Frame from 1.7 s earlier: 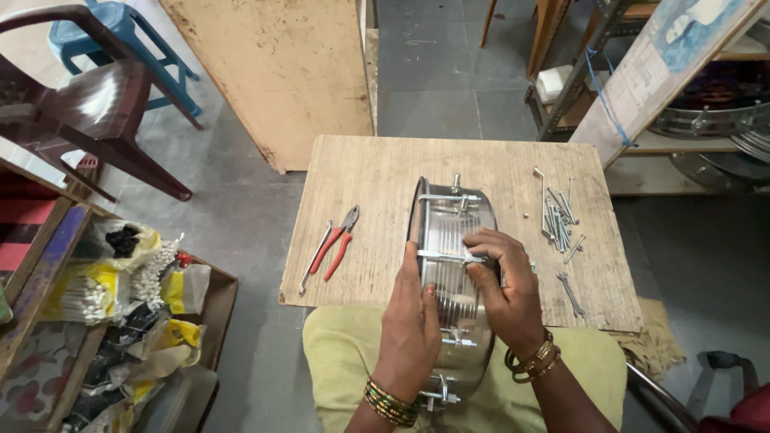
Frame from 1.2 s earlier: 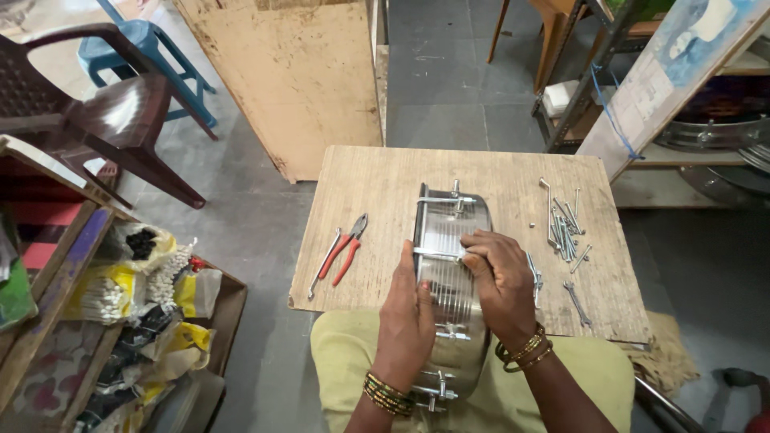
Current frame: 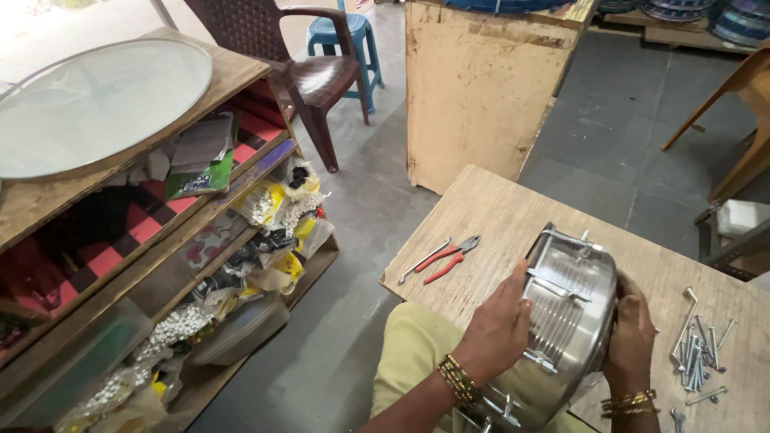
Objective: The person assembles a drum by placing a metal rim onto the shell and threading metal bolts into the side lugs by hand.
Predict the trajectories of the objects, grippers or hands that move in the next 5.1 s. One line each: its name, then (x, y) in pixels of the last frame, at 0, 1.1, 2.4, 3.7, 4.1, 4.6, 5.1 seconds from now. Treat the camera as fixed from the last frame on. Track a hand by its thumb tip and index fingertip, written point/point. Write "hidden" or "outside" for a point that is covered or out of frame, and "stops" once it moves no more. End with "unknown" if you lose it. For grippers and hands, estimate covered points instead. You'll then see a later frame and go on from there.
steel drum with rim: (556, 319) (561, 305) (564, 321) (571, 310) (567, 313) (566, 316) (573, 319)
metal hook bolt: (556, 287) (519, 330) (486, 394) (511, 399) (493, 402) (495, 405) (506, 408)
metal hook bolt: hidden hidden hidden hidden hidden (699, 395) (627, 339)
left hand: (526, 306)/(519, 259) (458, 309)/(484, 294) (495, 310)/(501, 286) (519, 322)/(514, 283) (517, 316)/(513, 279) (521, 316)/(516, 278) (528, 321)/(522, 279)
right hand: (632, 295)/(618, 278) (637, 279)/(608, 285) (644, 253)/(626, 241) (622, 380)/(616, 385) (614, 392)/(619, 395) (664, 386)/(669, 387) (649, 335)/(661, 318)

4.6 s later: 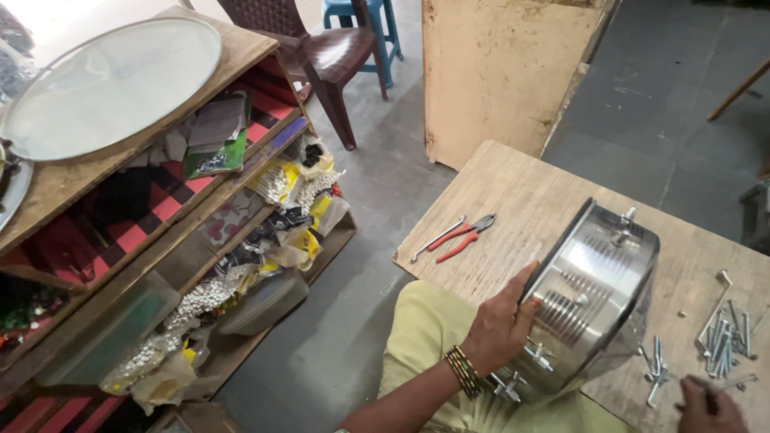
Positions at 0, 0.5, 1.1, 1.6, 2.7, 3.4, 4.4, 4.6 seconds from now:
steel drum with rim: (584, 301) (591, 304) (590, 305) (590, 308) (590, 299) (592, 297) (598, 311) (603, 311)
metal hook bolt: (504, 386) (516, 390) (512, 390) (509, 393) (507, 394) (509, 393) (517, 395) (519, 396)
metal hook bolt: (729, 385) (648, 327) (617, 303) (612, 286) (568, 293) (571, 293) (593, 307) (591, 309)
left hand: (535, 299)/(532, 260) (543, 304)/(538, 262) (546, 304)/(540, 262) (545, 306)/(541, 262) (541, 286)/(544, 263) (553, 297)/(542, 259) (570, 319)/(563, 270) (568, 316)/(563, 272)
right hand: (691, 374)/(697, 375) (673, 324)/(688, 307) (616, 304)/(613, 280) (620, 291)/(623, 272) (588, 317)/(603, 299) (597, 322)/(610, 307) (610, 333)/(623, 325) (612, 335)/(625, 319)

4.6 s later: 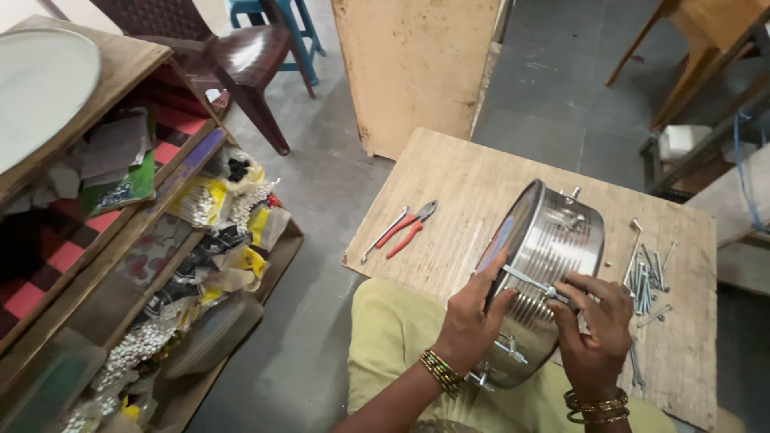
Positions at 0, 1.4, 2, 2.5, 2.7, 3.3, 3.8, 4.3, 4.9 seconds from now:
metal hook bolt: (531, 283) (528, 282) (531, 283) (532, 283) (533, 283) (531, 284) (530, 281) (523, 279) (516, 278)
left hand: (512, 294)/(501, 252) (510, 293)/(502, 252) (510, 293)/(502, 253) (513, 294)/(505, 253) (512, 294)/(505, 253) (511, 295)/(504, 254) (509, 292)/(500, 255) (506, 290)/(496, 253) (497, 244)/(485, 205)
right hand: (552, 303)/(561, 286) (556, 296)/(563, 291) (560, 298)/(567, 292) (562, 299)/(565, 294) (562, 300)/(565, 292) (557, 297)/(563, 290) (557, 293)/(560, 289) (550, 293)/(556, 287) (528, 290)/(536, 278)

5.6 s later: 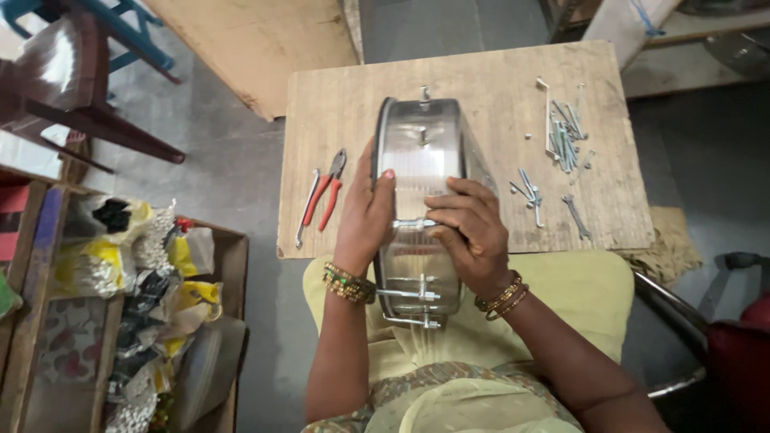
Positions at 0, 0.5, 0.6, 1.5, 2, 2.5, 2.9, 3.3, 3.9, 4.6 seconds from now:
steel drum with rim: (423, 207) (420, 216) (427, 220) (401, 206) (421, 194) (414, 190) (413, 197) (416, 207) (416, 211) (414, 203)
metal hook bolt: (411, 224) (413, 279) (428, 291) (391, 279) (426, 270) (420, 264) (418, 259) (424, 266) stops
metal hook bolt: (537, 208) (537, 208) (537, 208) (537, 208) (537, 208) (540, 197) (551, 197) (556, 189) (618, 153) (561, 184)
left hand: (388, 175)/(376, 139) (378, 232)/(357, 192) (390, 246)/(368, 204) (367, 231)/(339, 195) (380, 223)/(354, 188) (375, 218)/(351, 185) (375, 212)/(349, 175) (379, 218)/(351, 181) stops
right hand: (429, 228)/(431, 217) (566, 201)/(564, 194) (559, 213)/(558, 207) (482, 208)/(453, 209) (501, 227)/(497, 225) (539, 197)/(541, 192) (565, 188)/(564, 185) (578, 189)/(572, 191) (605, 176)/(591, 169) (562, 196)/(563, 194)

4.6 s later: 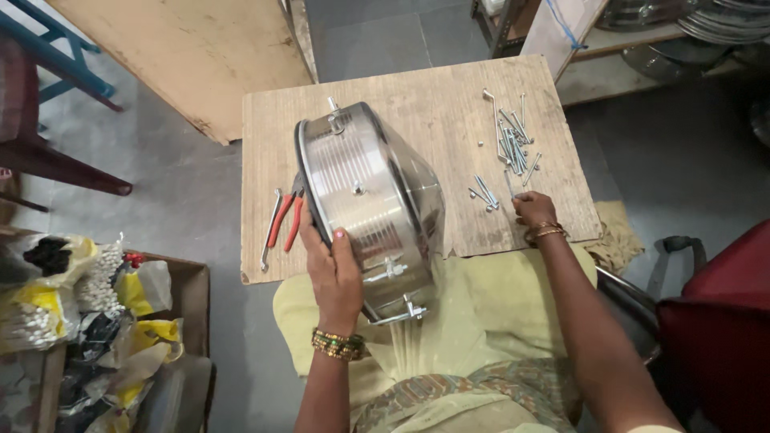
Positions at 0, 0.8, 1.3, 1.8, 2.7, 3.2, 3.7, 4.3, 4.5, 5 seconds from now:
steel drum with rim: (369, 210) (368, 198) (368, 199) (370, 200) (372, 207) (370, 205) (371, 221) (370, 224) (370, 227) (378, 232)
metal hook bolt: (384, 274) (379, 272) (379, 272) (377, 273) (374, 272) (374, 259) (379, 264) (384, 268) (387, 271) (391, 280)
metal hook bolt: (510, 186) hidden hidden hidden (500, 199) (570, 162) (399, 202) (295, 239) (291, 239) (305, 236)
left hand: (337, 231)/(307, 198) (331, 228)/(306, 197) (330, 228)/(303, 197) (329, 228)/(303, 198) (328, 227)/(307, 196) (328, 219)/(298, 185) (334, 223)/(303, 185) (341, 227)/(309, 192) (342, 227)/(309, 194) (350, 232)/(318, 197)
right hand: (512, 199)/(513, 197) (498, 198)/(496, 197) (499, 204)/(496, 200) (497, 207)/(495, 201) (501, 216)/(504, 214) (581, 178)/(581, 173) (465, 160)/(455, 139) (359, 165)/(363, 149) (347, 173)/(351, 159) (359, 155)/(354, 143)

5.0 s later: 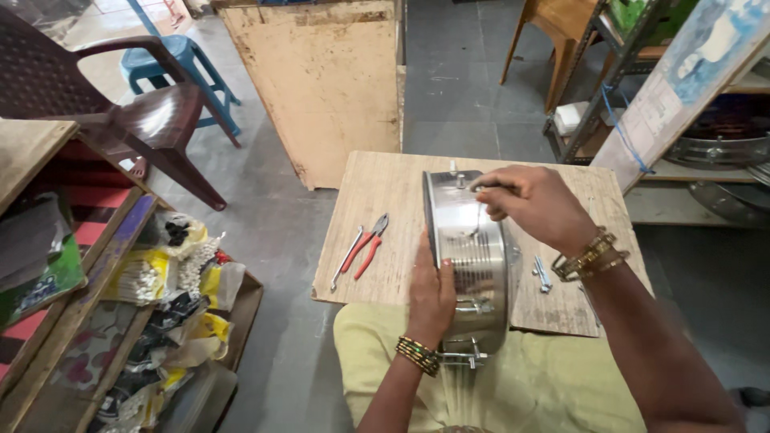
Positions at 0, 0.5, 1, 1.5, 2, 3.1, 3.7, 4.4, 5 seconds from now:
metal hook bolt: (474, 309) (478, 308) (472, 312) (481, 311) (482, 315) (483, 314) (485, 311) (486, 307) (492, 315)
metal hook bolt: (478, 216) (478, 216) (478, 215) (492, 210) (497, 212) (500, 224) (501, 224) (500, 219) (487, 202)
left hand: (446, 260)/(424, 227) (449, 258)/(427, 223) (447, 263)/(423, 225) (455, 262)/(435, 224) (458, 264)/(438, 225) (465, 264)/(445, 223) (465, 262)/(445, 222) (466, 258)/(443, 219) (469, 259)/(460, 217)
right hand: (479, 194)/(473, 187) (442, 207)/(443, 196) (471, 187)/(467, 182) (490, 174)/(485, 178) (502, 182)/(492, 184) (500, 214)/(496, 199) (506, 211)/(504, 194) (507, 191)/(498, 179) (511, 200)/(513, 191)

